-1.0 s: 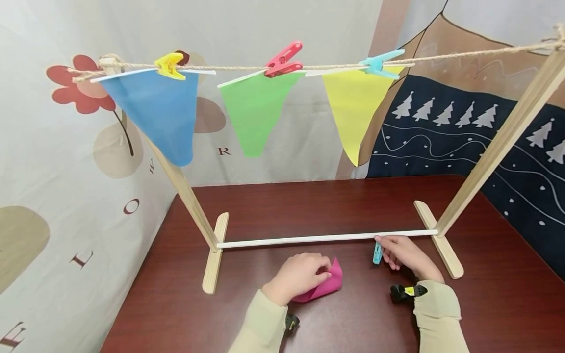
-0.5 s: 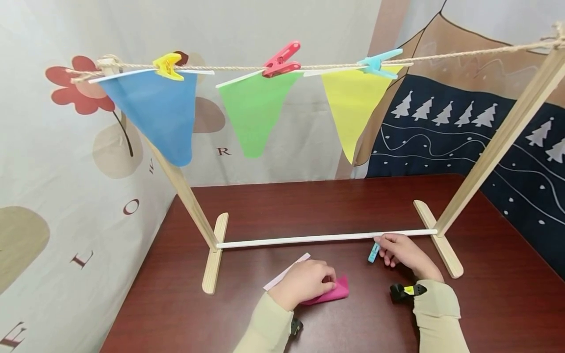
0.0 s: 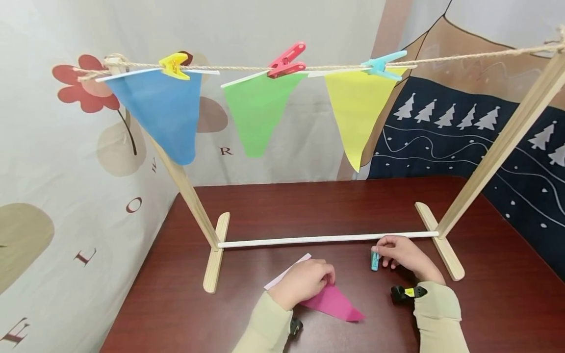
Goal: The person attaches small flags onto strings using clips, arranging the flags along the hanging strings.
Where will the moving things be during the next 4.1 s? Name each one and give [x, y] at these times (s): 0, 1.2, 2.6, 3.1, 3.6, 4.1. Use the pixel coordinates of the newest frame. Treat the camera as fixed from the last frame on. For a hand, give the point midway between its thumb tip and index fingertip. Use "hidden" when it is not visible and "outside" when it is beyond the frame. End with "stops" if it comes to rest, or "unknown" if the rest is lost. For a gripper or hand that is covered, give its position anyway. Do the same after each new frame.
magenta triangular flag: [327, 300] [314, 289] [315, 289] [313, 298] [316, 278] [309, 293]
left hand: [321, 282] [287, 262] [276, 276] [274, 276] [276, 266] [278, 263]

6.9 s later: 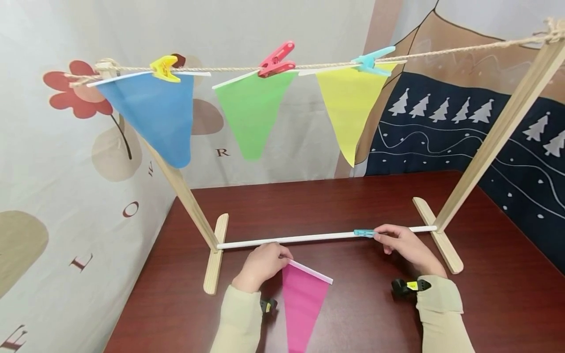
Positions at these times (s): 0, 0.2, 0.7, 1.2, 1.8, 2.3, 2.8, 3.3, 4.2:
magenta triangular flag: [304, 300] [311, 297] [307, 296] [307, 295] [312, 292] [313, 288] [325, 253] [329, 224] [348, 231]
light blue clothespin: [365, 233] [366, 231] [371, 224] [371, 223] [372, 226] [372, 226] [371, 224] [378, 215] [394, 213]
left hand: [282, 262] [281, 262] [279, 261] [279, 262] [281, 257] [282, 252] [281, 240] [279, 226] [292, 225]
right hand: [367, 237] [368, 234] [374, 227] [375, 227] [375, 225] [375, 226] [374, 224] [383, 217] [397, 214]

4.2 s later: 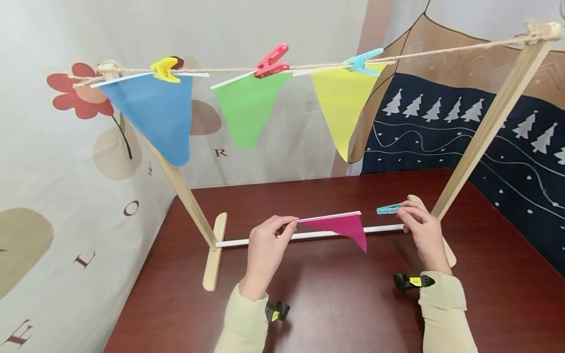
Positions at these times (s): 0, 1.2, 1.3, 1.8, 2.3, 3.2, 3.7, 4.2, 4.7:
magenta triangular flag: [343, 227] [345, 218] [347, 215] [349, 222] [355, 214] [371, 193] [375, 189] [395, 165] [396, 176]
light blue clothespin: [388, 210] [387, 200] [388, 197] [387, 194] [398, 183] [425, 150] [441, 136] [454, 125] [468, 116]
left hand: [289, 221] [293, 210] [295, 208] [300, 203] [308, 194] [323, 172] [339, 162] [350, 151] [359, 144]
right hand: [391, 211] [387, 206] [388, 203] [388, 202] [402, 192] [433, 158] [448, 145] [463, 133] [479, 121]

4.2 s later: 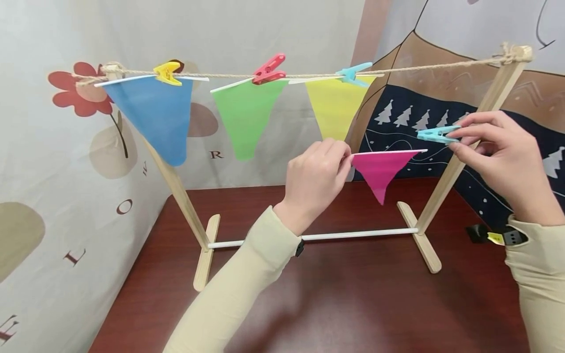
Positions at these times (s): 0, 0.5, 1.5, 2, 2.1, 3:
magenta triangular flag: [382, 170] [384, 180] [398, 154] [415, 144] [419, 143] [423, 123]
light blue clothespin: [438, 134] [450, 127] [463, 96] [464, 87] [465, 84] [480, 65]
left hand: [341, 156] [349, 149] [369, 122] [379, 112] [380, 110] [387, 99]
right hand: [446, 142] [461, 132] [480, 98] [480, 88] [481, 85] [496, 67]

